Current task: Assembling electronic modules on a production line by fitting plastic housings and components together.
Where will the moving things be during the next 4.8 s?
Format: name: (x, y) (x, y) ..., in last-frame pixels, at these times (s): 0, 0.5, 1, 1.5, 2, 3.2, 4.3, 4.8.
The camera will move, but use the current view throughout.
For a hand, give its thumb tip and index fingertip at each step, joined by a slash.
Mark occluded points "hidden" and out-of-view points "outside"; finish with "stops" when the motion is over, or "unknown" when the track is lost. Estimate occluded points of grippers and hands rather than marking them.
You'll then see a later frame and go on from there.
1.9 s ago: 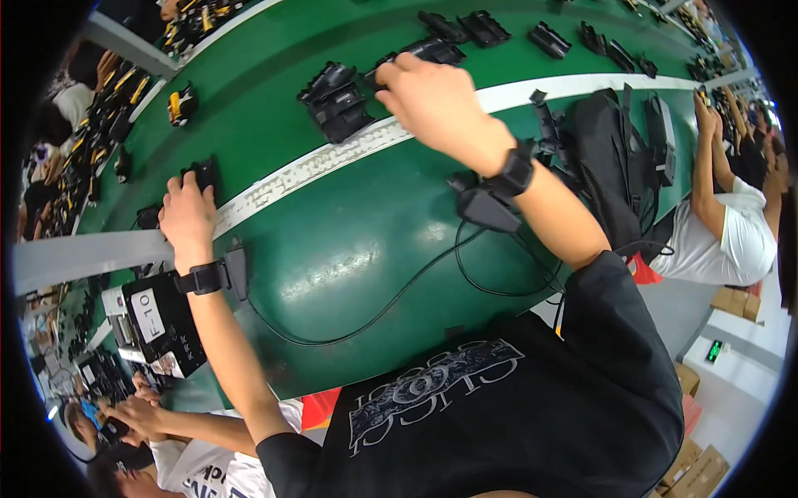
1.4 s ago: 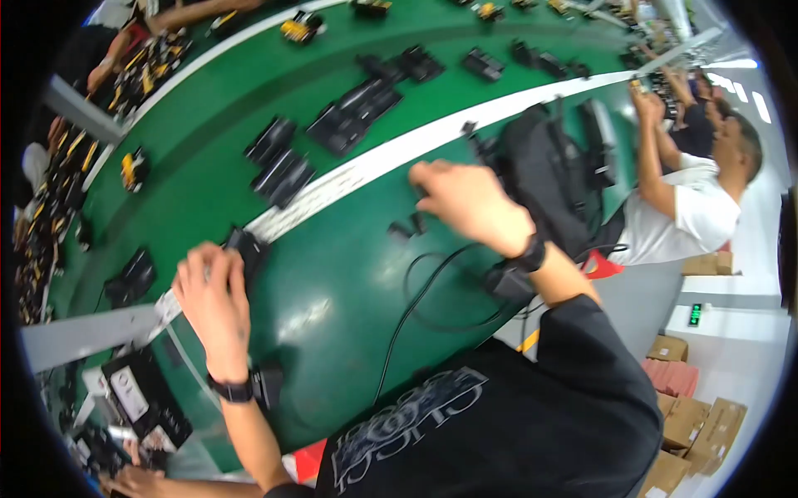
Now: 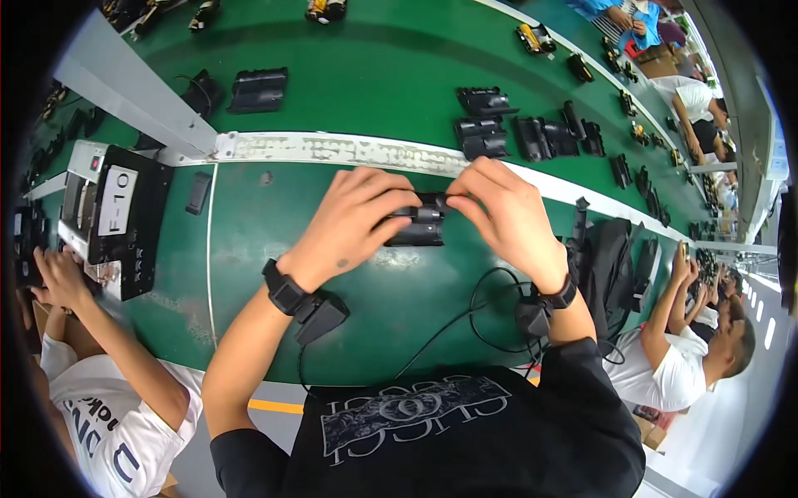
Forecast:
black plastic housing: (413, 219) (414, 228) (411, 226) (414, 226) (415, 224) (573, 158) stops
black plastic housing: (258, 90) (258, 90) (258, 90) (258, 90) (258, 90) (325, 104) (410, 124) (410, 124)
black plastic housing: (201, 93) (201, 93) (201, 93) (201, 93) (201, 93) (201, 93) (363, 175) (404, 196)
small black plastic insert: (446, 199) (425, 218) (421, 217) (477, 207) (424, 213) hidden hidden hidden
left hand: (404, 226)/(414, 209) (406, 229)/(416, 207) (404, 226)/(412, 200) (401, 228)/(405, 207) (403, 228)/(396, 220) (335, 132)/(338, 113) (322, 202)/(337, 180) (372, 231)/(372, 190)
right hand: (458, 204)/(462, 195) (438, 236)/(437, 226) (438, 235)/(437, 225) (485, 222)/(485, 210) (434, 227)/(436, 218) (504, 196)/(510, 182) (471, 221)/(475, 217) (414, 209)/(414, 198)

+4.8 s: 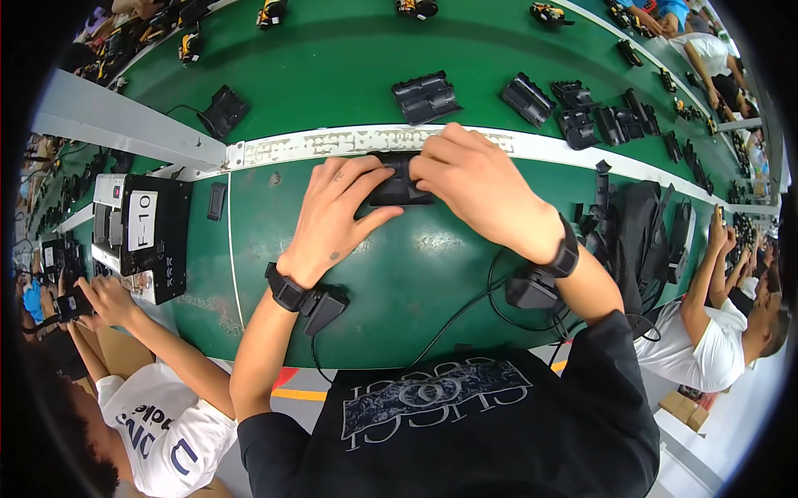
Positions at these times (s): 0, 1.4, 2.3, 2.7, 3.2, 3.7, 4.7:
black plastic housing: (399, 178) (436, 64) stops
black plastic housing: (223, 111) (295, 114) (476, 152) (519, 108) stops
black plastic housing: hidden hidden hidden hidden hidden (209, 96) (345, 108)
small black plastic insert: hidden (560, 223) (547, 219) (533, 234) (513, 254) (492, 275) (472, 264)
left hand: (392, 212)/(386, 170) (316, 121)/(282, 111) (479, 226)/(481, 212) (407, 145)/(397, 100) (233, 86)/(223, 86) (243, 79)/(237, 74) (324, 136)/(336, 112)
right hand: (431, 185)/(428, 174) (564, 214)/(570, 202) (559, 221)/(571, 224) (521, 328)/(540, 314) (479, 348)/(479, 337) (496, 291)/(504, 279) (478, 281)/(478, 267)

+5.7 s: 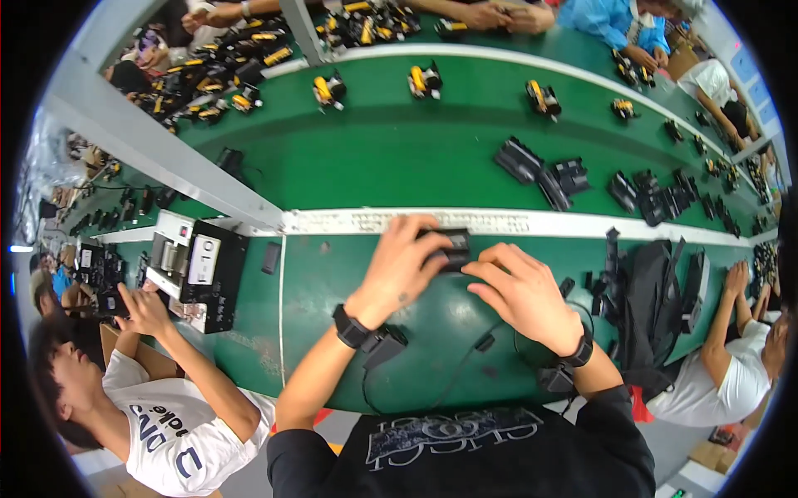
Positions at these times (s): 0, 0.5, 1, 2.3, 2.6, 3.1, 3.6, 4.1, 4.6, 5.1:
black plastic housing: (444, 249) (440, 266) (445, 258) (451, 259) (461, 270) (514, 183) stops
black plastic housing: (228, 162) (228, 162) (228, 162) (228, 162) (228, 162) (284, 157) (358, 157) (434, 251) (430, 256) (434, 264)
small black plastic insert: (466, 266) (451, 249) (465, 254) hidden hidden hidden hidden hidden hidden hidden
small black plastic insert: (485, 341) (485, 341) (485, 341) (485, 341) (485, 341) (485, 341) (473, 360) (472, 349) (485, 273) (487, 271)
left hand: (441, 258)/(440, 241) (440, 265)/(443, 250) (439, 265)/(438, 256) (438, 266)/(434, 257) (445, 265)/(442, 252) (270, 155)/(271, 145) (346, 177)/(349, 168) (437, 284)/(436, 270) (434, 284)/(431, 251) (427, 276)/(439, 260)
right hand: (473, 296)/(473, 280) (460, 267)/(458, 255) (478, 261)/(476, 252) (463, 260)/(459, 252) (463, 259)/(459, 250) (502, 324)/(500, 302) (480, 362)/(476, 347) (483, 353)/(483, 344) (486, 278)/(488, 269) (487, 277)/(495, 269)

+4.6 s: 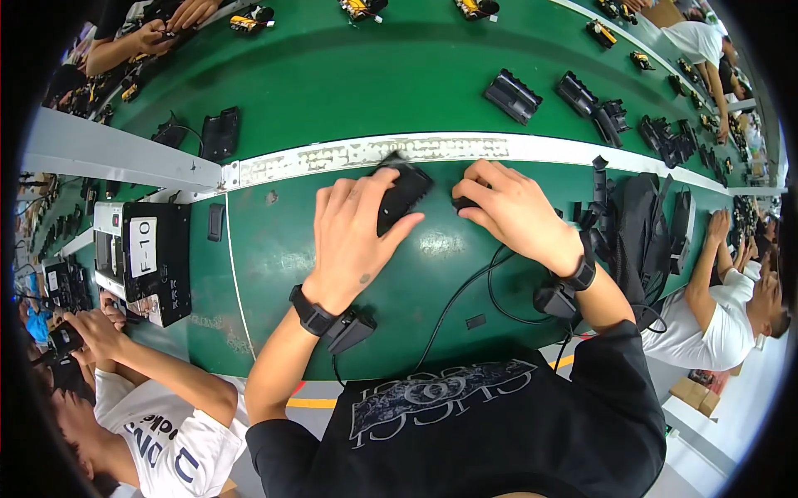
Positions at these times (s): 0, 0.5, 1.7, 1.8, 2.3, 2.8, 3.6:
black plastic housing: (400, 190) (406, 200) (435, 102) stops
black plastic housing: (221, 132) (221, 132) (249, 121) (251, 126) (260, 130) (385, 192) (377, 196)
small black plastic insert: (464, 203) (466, 201) (466, 201) (465, 202) (467, 205) (408, 189) hidden
left hand: (405, 221)/(398, 183) (396, 213)/(408, 193) (243, 128)/(243, 113) (240, 128)/(242, 117) (238, 131)/(241, 123) (368, 199)/(365, 189) (373, 198)/(362, 192)
right hand: (466, 209)/(467, 198) (466, 208)/(474, 197) (468, 209)/(479, 199) (467, 209)/(479, 199) (468, 209)/(481, 201) (416, 195)/(421, 184) (405, 191)/(403, 178)

